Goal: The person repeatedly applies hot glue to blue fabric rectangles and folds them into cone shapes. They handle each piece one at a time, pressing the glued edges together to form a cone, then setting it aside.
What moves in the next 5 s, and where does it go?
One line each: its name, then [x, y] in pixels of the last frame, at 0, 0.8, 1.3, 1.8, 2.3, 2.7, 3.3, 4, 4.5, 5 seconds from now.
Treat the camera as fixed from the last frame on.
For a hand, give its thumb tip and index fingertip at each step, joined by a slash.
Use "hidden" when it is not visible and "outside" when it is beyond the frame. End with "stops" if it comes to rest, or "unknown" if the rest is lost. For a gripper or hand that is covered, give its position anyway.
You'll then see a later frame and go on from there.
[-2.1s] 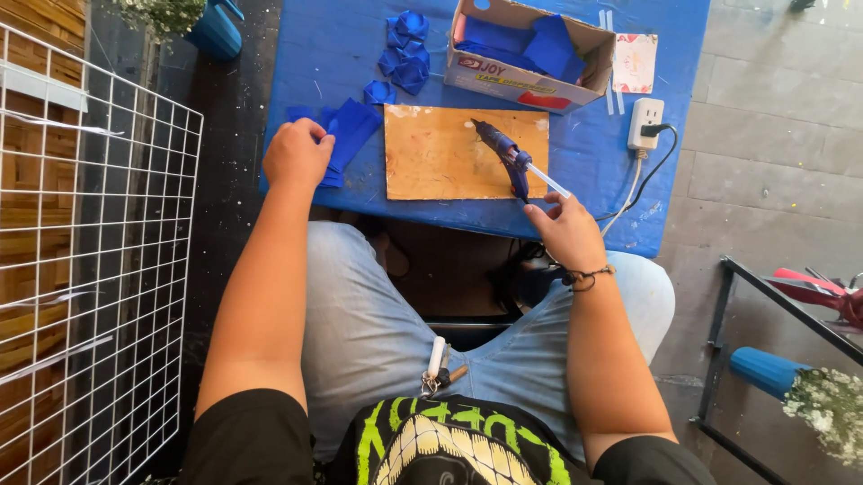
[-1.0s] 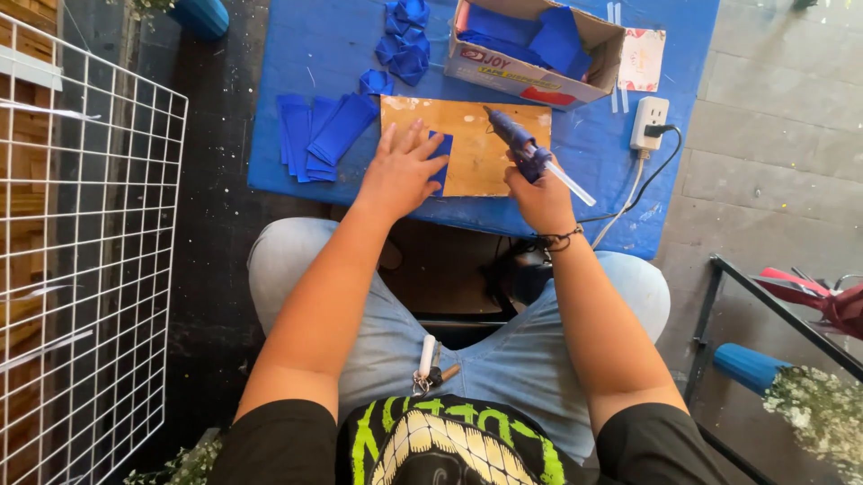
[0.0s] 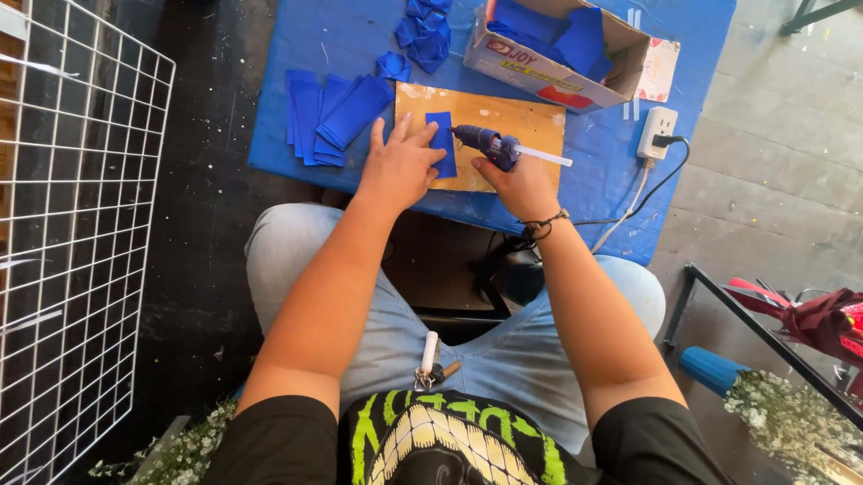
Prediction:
dark blue hot glue gun: [488, 143] [489, 146] [490, 161] [489, 175] [527, 180] [534, 143] stops
blue fabric piece: [441, 144] [441, 144] [441, 145] [441, 144] [443, 145] [443, 145] [444, 144] [446, 174] [446, 162] [441, 164]
left hand: [432, 171]/[445, 153] [435, 175]/[444, 154] [435, 176]/[444, 156] [434, 176]/[442, 156] [429, 133]/[437, 112] [429, 131]/[428, 111] [435, 117]/[437, 121] [459, 147]/[464, 148] [430, 149]/[450, 155] [430, 151]/[449, 152]
right hand: [475, 159]/[490, 160] [472, 160]/[490, 158] [475, 173]/[495, 173] [474, 193]/[497, 192] [521, 199]/[526, 207] [525, 162]/[545, 153] [533, 189]/[567, 151] [467, 154]/[465, 150] [472, 160]/[466, 149] [470, 168]/[459, 163]

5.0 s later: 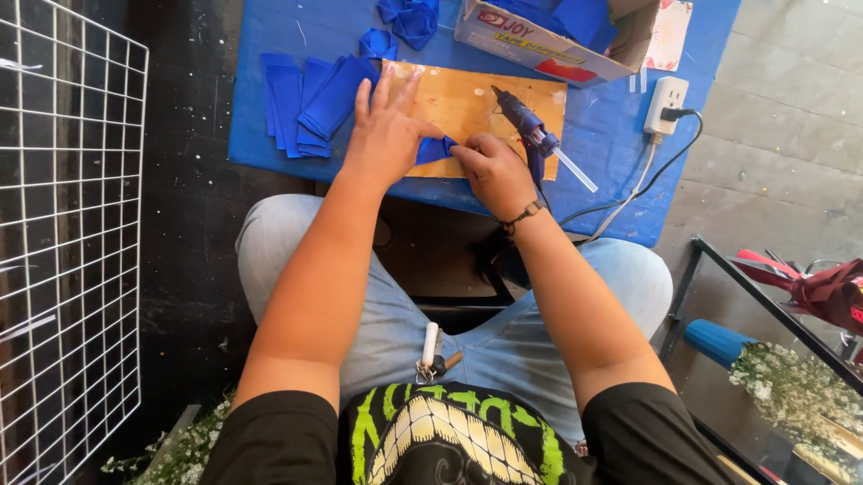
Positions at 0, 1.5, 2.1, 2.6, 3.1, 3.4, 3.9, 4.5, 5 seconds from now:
blue fabric piece: [433, 150] [447, 148] [447, 145] [446, 144] [453, 144] [455, 129] [466, 140] [470, 138] [471, 134]
left hand: [421, 135]/[442, 135] [441, 144]/[450, 143] [443, 151]/[453, 149] [437, 152]/[449, 150] [449, 140]/[441, 128] [447, 129]/[441, 126] [464, 148]/[464, 114] [469, 153]/[473, 109] [471, 150]/[474, 105]
right hand: [464, 152]/[452, 148] [474, 151]/[461, 138] [478, 159]/[465, 141] [476, 168]/[463, 140] [475, 173]/[461, 149] [489, 178]/[485, 155] [482, 173]/[480, 165] [501, 160]/[504, 156] [494, 149]/[503, 134]

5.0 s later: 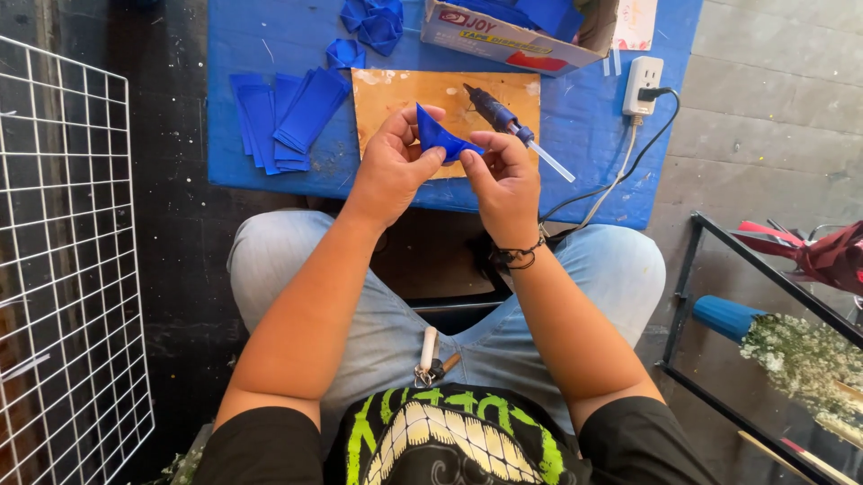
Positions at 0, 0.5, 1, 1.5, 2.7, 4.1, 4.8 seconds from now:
blue fabric piece: [441, 139] [439, 137] [441, 134] [442, 132] [462, 124] [466, 146] [464, 149]
left hand: [444, 154]/[441, 110] [445, 154]/[442, 112] [460, 154]/[445, 110] [459, 152]/[439, 109] [465, 154]/[445, 112] [463, 156]/[460, 140] [462, 160]/[456, 144]
right hand: [467, 151]/[474, 136] [464, 148]/[474, 151] [469, 152]/[477, 160] [472, 160]/[473, 166] [478, 159]/[475, 163] [486, 171]/[485, 167] [473, 180]/[473, 176]

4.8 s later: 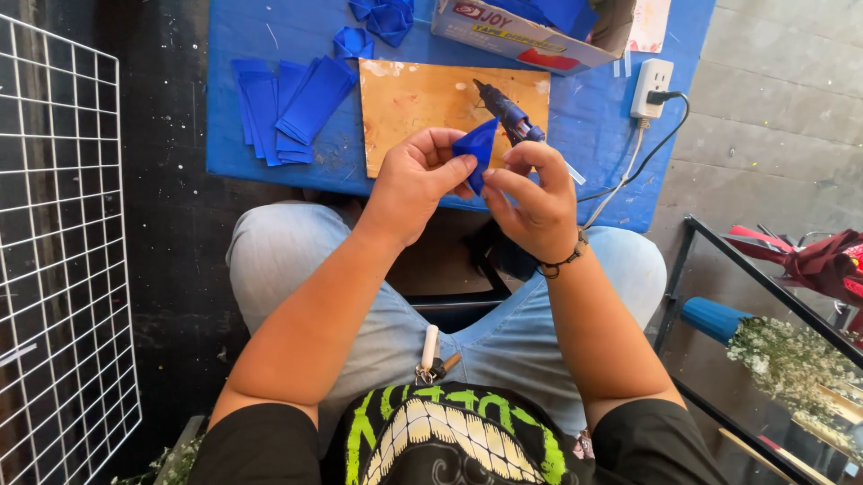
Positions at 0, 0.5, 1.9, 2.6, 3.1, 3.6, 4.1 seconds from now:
blue fabric piece: [477, 148] [487, 144] [490, 154] [481, 154] [476, 156] [492, 160] [491, 161]
left hand: [475, 159]/[469, 142] [477, 161]/[473, 144] [488, 180]/[488, 161] [490, 174]/[492, 168] [477, 170]/[480, 169] stops
right hand: [486, 180]/[487, 176] [489, 164]/[498, 170] [513, 141]/[524, 132] [509, 160]/[492, 156] [524, 164]/[511, 153] [490, 175]/[507, 180] [502, 179]/[500, 165]

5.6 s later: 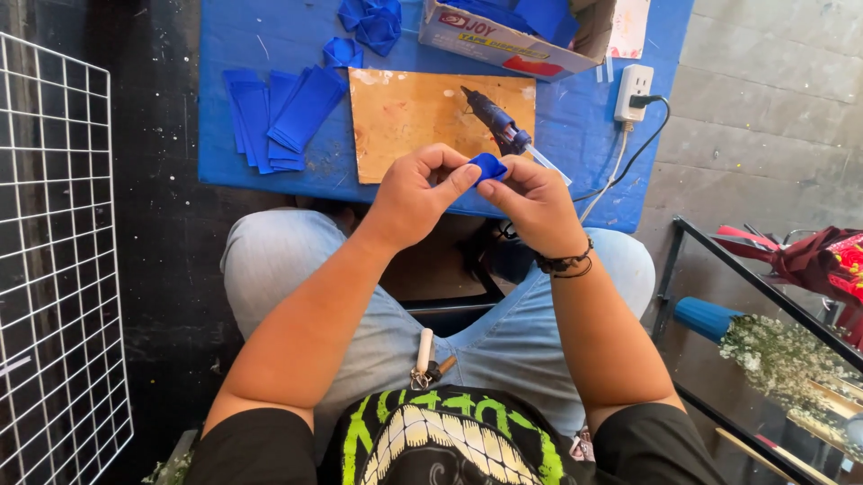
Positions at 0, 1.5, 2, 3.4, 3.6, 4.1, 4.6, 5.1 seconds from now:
dark blue hot glue gun: [495, 120] [495, 120] [495, 120] [495, 120] [498, 124] [469, 133] [455, 130] [454, 128]
blue fabric piece: [487, 167] [494, 171] [470, 148] hidden hidden hidden hidden hidden
left hand: [474, 168]/[474, 174] [477, 177]/[477, 181] [459, 168]/[446, 147] [405, 148]/[395, 145] [399, 153]/[399, 129] [411, 165]/[400, 122] stops
right hand: [478, 184]/[487, 194] [486, 191]/[495, 195] [488, 157]/[488, 157] [489, 178]/[527, 150] [481, 145]/[507, 144] [473, 151]/[482, 155] [459, 150]/[469, 145] [458, 152]/[468, 146]

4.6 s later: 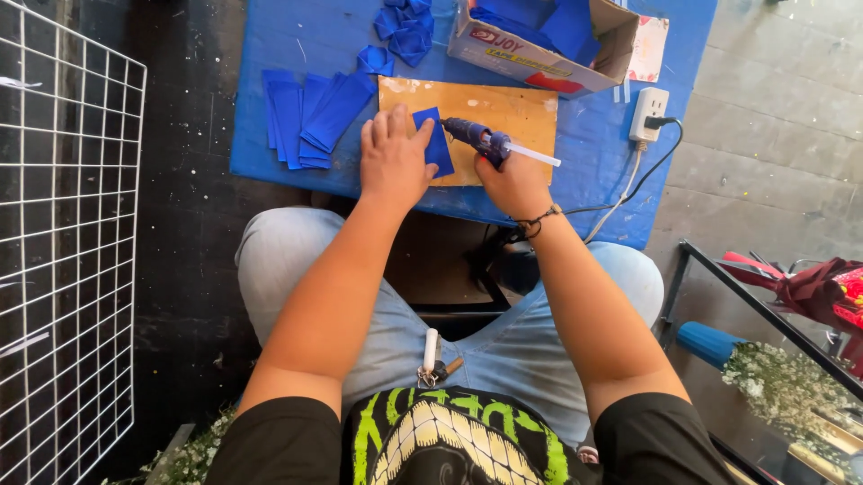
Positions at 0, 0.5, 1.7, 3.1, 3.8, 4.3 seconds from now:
dark blue hot glue gun: [477, 137] [477, 136] [482, 156] [519, 134] stops
blue fabric piece: [434, 141] [435, 142] [435, 142] [436, 146] [442, 162] [445, 154]
left hand: [432, 169]/[428, 125] [432, 169]/[428, 126] [433, 169]/[427, 126] [420, 126]/[416, 124] [437, 150]/[453, 107] [434, 139]/[444, 136]
right hand: [479, 158]/[489, 154] [478, 160]/[488, 155] [487, 181]/[496, 187] [512, 157]/[531, 139] [495, 188]/[491, 168] [468, 152]/[468, 156]

